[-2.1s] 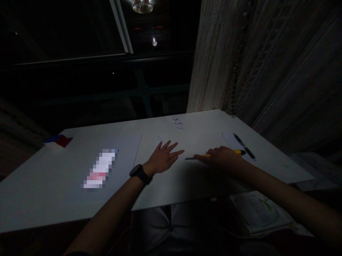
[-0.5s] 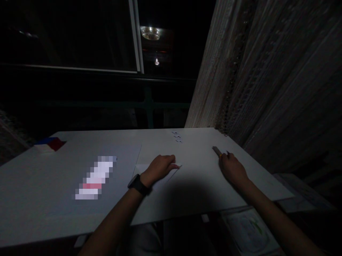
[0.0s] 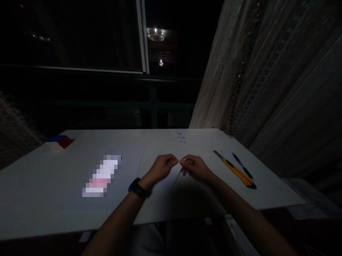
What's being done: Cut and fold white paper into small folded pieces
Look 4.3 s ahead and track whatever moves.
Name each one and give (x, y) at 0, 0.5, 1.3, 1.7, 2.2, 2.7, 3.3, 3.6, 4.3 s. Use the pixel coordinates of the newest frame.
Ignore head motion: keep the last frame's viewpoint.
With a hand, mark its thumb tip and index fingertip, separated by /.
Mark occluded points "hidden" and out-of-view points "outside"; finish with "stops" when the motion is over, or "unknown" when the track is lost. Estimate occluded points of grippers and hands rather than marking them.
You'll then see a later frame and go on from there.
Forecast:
yellow utility knife: (235, 170) (235, 170) (235, 170) (235, 170) (235, 170) (235, 170) (235, 170) (238, 170) (230, 164)
left hand: (177, 161)/(178, 164) (177, 160)/(175, 163) (177, 160)/(173, 165) (177, 159)/(170, 167) (176, 164)/(174, 164) (177, 164)/(176, 163) (176, 161)/(171, 166) (176, 161)/(172, 166) (173, 159)/(176, 161)
right hand: (182, 162)/(182, 164) (179, 159)/(182, 163) (178, 162)/(179, 164) (178, 163)/(179, 166) (184, 166)/(186, 166) (227, 168)/(225, 167) (250, 161)/(247, 162) (242, 182)/(245, 185) (230, 170)/(229, 166)

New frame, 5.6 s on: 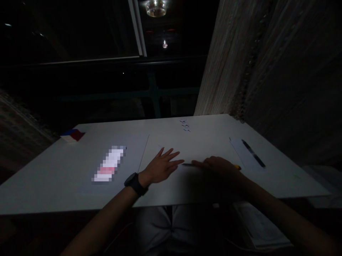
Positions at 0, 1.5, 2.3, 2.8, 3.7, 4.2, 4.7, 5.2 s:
yellow utility knife: (211, 166) (211, 170) (210, 170) (212, 170) (214, 170) (217, 170) (238, 147) (241, 150)
left hand: (177, 168)/(185, 161) (178, 171)/(185, 167) (178, 171)/(185, 167) (178, 171)/(185, 168) (178, 171)/(185, 168) (178, 171)/(185, 167) (181, 171)/(183, 161) (185, 172)/(177, 162)
right hand: (209, 169)/(194, 163) (201, 176)/(186, 168) (200, 177)/(186, 169) (201, 176)/(187, 170) (205, 175)/(191, 170) (207, 177)/(192, 170) (232, 150)/(228, 137) (239, 150)/(236, 139)

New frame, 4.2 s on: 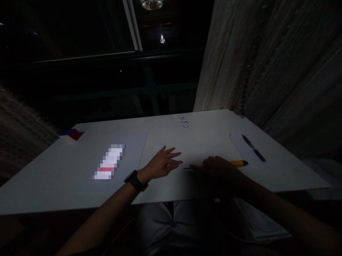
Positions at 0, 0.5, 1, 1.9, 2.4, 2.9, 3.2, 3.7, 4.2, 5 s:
yellow utility knife: (216, 166) (237, 142) (241, 145) (246, 156) stops
folded white paper triangle: (170, 169) (170, 169) (170, 169) (165, 159) (167, 157) (167, 158) (167, 158) (168, 159) (167, 160) (165, 162)
left hand: (177, 167)/(184, 163) (180, 167)/(182, 158) (184, 168)/(176, 159) (172, 142)/(169, 150) (169, 140)/(167, 148) (169, 140)/(168, 147) (172, 142)/(168, 149) (171, 142)/(167, 149) (172, 144)/(167, 150) (172, 146)/(165, 152)
right hand: (206, 172)/(191, 166) (232, 145)/(227, 132) (239, 145)/(235, 134) (173, 145)/(178, 148) (174, 142)/(178, 146) (171, 144)/(176, 148) (173, 145)/(178, 149) (175, 145)/(178, 150) (174, 147)/(176, 151) (175, 148)/(176, 151)

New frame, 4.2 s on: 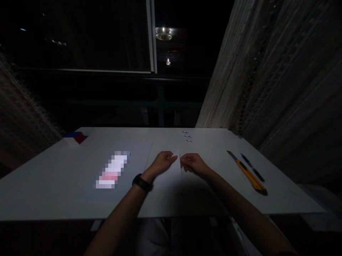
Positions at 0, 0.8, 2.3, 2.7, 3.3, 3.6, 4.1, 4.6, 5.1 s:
yellow utility knife: (248, 174) (248, 174) (248, 174) (250, 174) (241, 165) (220, 165) (214, 181) (218, 178) (220, 176)
folded white paper triangle: (172, 172) (170, 174) (171, 179) (179, 178) (172, 179) stops
left hand: (178, 157)/(172, 162) (178, 158)/(171, 163) (184, 167)/(184, 167) (193, 177)/(197, 167) (179, 181)/(187, 175) (179, 176)/(184, 167) (181, 179)/(186, 169) (183, 184)/(186, 169) (185, 179)/(190, 168)

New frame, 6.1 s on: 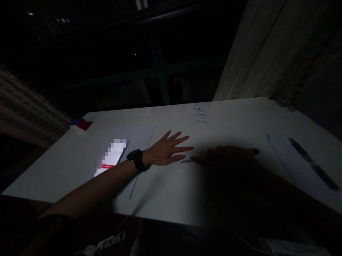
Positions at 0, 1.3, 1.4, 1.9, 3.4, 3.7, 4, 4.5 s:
yellow utility knife: (219, 156) (218, 158) (218, 158) (216, 159) (226, 160) (282, 149) (286, 161) (310, 198)
folded white paper triangle: (177, 156) (177, 156) (177, 156) (177, 156) (177, 156) (177, 156) (177, 156) (187, 157)
right hand: (213, 165)/(195, 158) (211, 167)/(194, 159) (211, 167)/(194, 160) (210, 168)/(193, 159) (219, 170)/(201, 157) (272, 154)/(271, 141) (281, 160)/(286, 160) (192, 155)/(195, 152)

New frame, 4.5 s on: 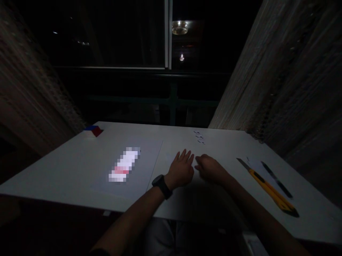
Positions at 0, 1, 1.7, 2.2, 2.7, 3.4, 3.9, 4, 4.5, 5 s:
folded white paper triangle: (190, 170) (193, 165) (194, 157) (197, 155) (202, 157) (185, 159) (184, 159) (187, 156) (188, 151) (186, 152)
left hand: (193, 167)/(195, 155) (184, 158)/(180, 162) (182, 152)/(181, 156) (182, 154)/(180, 159) (178, 148)/(177, 150) (183, 153)/(182, 156) (180, 152)/(177, 145) (180, 152)/(177, 144) (181, 148)/(185, 153) (184, 151)/(183, 157)
right hand: (196, 166)/(198, 164) (207, 157)/(210, 160) (207, 147)/(206, 149) (217, 143)/(212, 146) (209, 148)/(212, 152) (195, 166)/(190, 154) (196, 164)/(190, 162) (198, 159)/(190, 161) (200, 153)/(201, 164) (198, 155)/(202, 166)

